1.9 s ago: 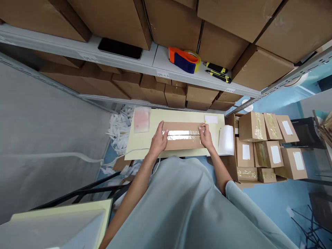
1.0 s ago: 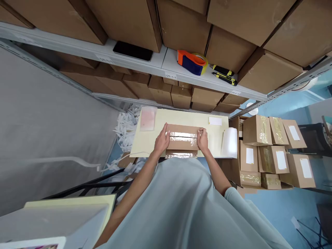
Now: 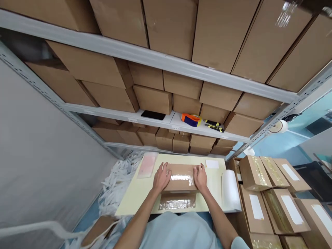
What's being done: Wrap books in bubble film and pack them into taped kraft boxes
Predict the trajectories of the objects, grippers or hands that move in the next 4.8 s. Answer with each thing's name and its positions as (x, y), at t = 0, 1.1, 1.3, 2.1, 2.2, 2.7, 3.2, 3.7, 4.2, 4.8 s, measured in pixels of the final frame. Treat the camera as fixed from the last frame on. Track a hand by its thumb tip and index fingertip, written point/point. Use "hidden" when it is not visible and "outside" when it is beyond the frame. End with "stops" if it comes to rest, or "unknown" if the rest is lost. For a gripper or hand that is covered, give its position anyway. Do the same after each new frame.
orange and blue tape dispenser: (191, 120) (189, 119) (189, 132) (184, 172) (181, 175) (165, 185) (166, 186) (187, 169) (186, 169) (188, 172)
left hand: (170, 169)/(168, 161) (185, 138)/(187, 135) (183, 151)/(182, 146) (174, 181)/(174, 175) (163, 175)/(166, 169) (148, 174)/(151, 177) (156, 175)/(157, 178) (151, 169)/(150, 174) (156, 172)/(154, 177) (161, 176)/(159, 179)
right hand: (196, 167)/(194, 170) (189, 126)/(191, 124) (188, 137)/(189, 139) (179, 182)/(179, 178) (176, 188)/(177, 181) (160, 201)/(166, 193) (160, 191)/(168, 193) (186, 172)/(193, 174) (185, 171)/(191, 174) (186, 175)/(193, 176)

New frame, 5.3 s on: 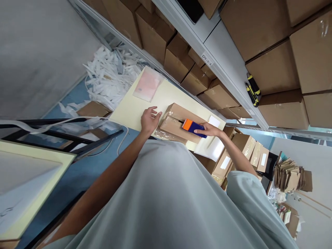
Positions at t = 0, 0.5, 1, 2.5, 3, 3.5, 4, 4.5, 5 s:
kraft cardboard box: (179, 124) (183, 127) (186, 127) (197, 129) (191, 127) (194, 131) (194, 131) (190, 127) (187, 128)
orange and blue tape dispenser: (194, 128) (195, 127) (221, 140) (219, 141) (212, 134) (231, 81) (230, 65) (232, 68) (232, 68)
left hand: (163, 112)/(160, 110) (170, 115)/(169, 113) (173, 116)/(169, 109) (199, 143)/(201, 126) (189, 141)/(197, 129) (222, 108)/(233, 89) (204, 101)/(203, 82) (183, 123)/(168, 108) (171, 116)/(170, 118)
right hand: (193, 133)/(197, 133) (194, 133)/(199, 136) (223, 145)/(225, 149) (218, 144)/(221, 146) (211, 136)/(211, 136) (235, 95)/(238, 85) (234, 81)/(242, 70) (193, 129)/(203, 130) (204, 132)/(199, 127)

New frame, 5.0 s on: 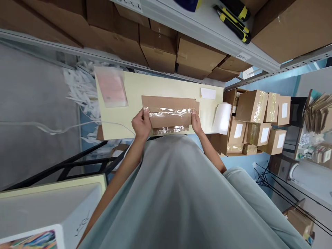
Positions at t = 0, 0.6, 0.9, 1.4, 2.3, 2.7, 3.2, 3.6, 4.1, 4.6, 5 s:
kraft cardboard box: (169, 116) (163, 104) (165, 110) (163, 119) (158, 107) (159, 112) (159, 113) (146, 118) (140, 119) (147, 118) (145, 121)
pink book in bubble wrap: (112, 87) (112, 87) (112, 87) (112, 87) (112, 87) (112, 87) (112, 87) (112, 87) (109, 80) (107, 82) (88, 58)
left hand: (148, 110)/(150, 112) (132, 114)/(129, 108) (136, 119)/(138, 125) (135, 97)/(135, 97) (155, 111)/(155, 107) (147, 132)/(146, 127) (144, 128)/(145, 126) (98, 103)/(94, 93) (114, 92)/(104, 84) (110, 91)/(105, 86) (45, 75)/(59, 65)
right hand: (193, 110)/(190, 106) (192, 117)/(192, 109) (191, 122)/(190, 122) (191, 107)/(189, 105) (178, 108)/(171, 100) (184, 103)/(176, 95) (186, 102)/(178, 97) (167, 109)/(165, 101) (165, 148)/(166, 141) (167, 140)/(165, 133) (168, 125)/(160, 117)

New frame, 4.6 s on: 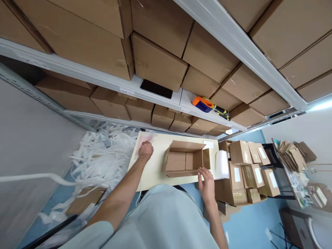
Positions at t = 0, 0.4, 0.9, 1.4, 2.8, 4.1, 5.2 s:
kraft cardboard box: (186, 160) (192, 158) (190, 158) (190, 158) (188, 159) (187, 158) (186, 157)
pink book in bubble wrap: (147, 142) (164, 131) (190, 155) (185, 160) hidden hidden hidden
left hand: (152, 147)/(148, 144) (158, 139)/(158, 135) (189, 154)/(189, 153) (181, 161)/(182, 159) (176, 161)/(178, 156) (178, 145)/(176, 148) (192, 128)/(194, 127)
right hand: (199, 174)/(195, 170) (204, 160)/(199, 156) (199, 153)/(194, 152) (195, 155)/(193, 158) (202, 159)/(202, 156) (199, 149)/(204, 141) (198, 113)/(200, 108)

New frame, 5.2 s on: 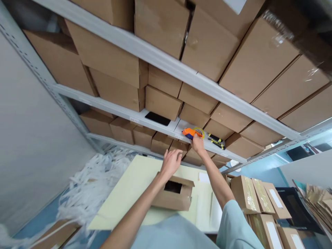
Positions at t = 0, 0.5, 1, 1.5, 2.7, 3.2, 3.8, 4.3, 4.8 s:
orange and blue tape dispenser: (192, 133) (176, 177) (171, 195) (173, 202) (195, 185) (191, 189) (189, 190) (188, 190) (200, 195)
left hand: (180, 154)/(183, 153) (167, 190)/(167, 187) (159, 184)/(162, 179) (165, 192)/(165, 192) (148, 182)/(145, 189) (149, 181)/(146, 187) (153, 185)/(150, 188) (159, 184)/(157, 187) (158, 186)/(156, 186)
right hand: (191, 140)/(194, 135) (168, 183)/(170, 181) (163, 211)/(167, 198) (168, 219)/(171, 205) (191, 186)/(198, 190) (187, 189)/(194, 192) (186, 191)/(192, 194) (185, 192)/(192, 194) (201, 197)/(205, 201)

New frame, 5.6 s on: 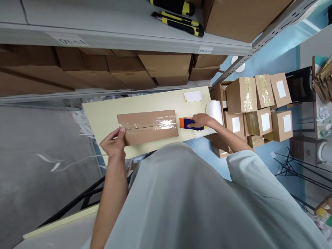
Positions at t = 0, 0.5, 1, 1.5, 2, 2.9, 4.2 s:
kraft cardboard box: (148, 127) (149, 129) (134, 136) (133, 133) (148, 127) (135, 128) (72, 153)
orange and blue tape dispenser: (191, 124) (190, 108) (106, 8) (120, 10) (120, 10) (120, 10) outside
left hand: (127, 127)/(123, 133) (127, 121)/(125, 112) (101, 45)/(96, 16) (112, 113)/(101, 101) (143, 128)/(131, 127) (116, 125)/(114, 119) (15, 49)/outside
right hand: (186, 129)/(194, 127) (183, 115)/(190, 112) (96, 18)/(99, 6) (133, 57)/(131, 31) (157, 124)/(175, 113) (166, 119)/(169, 114) (91, 30)/outside

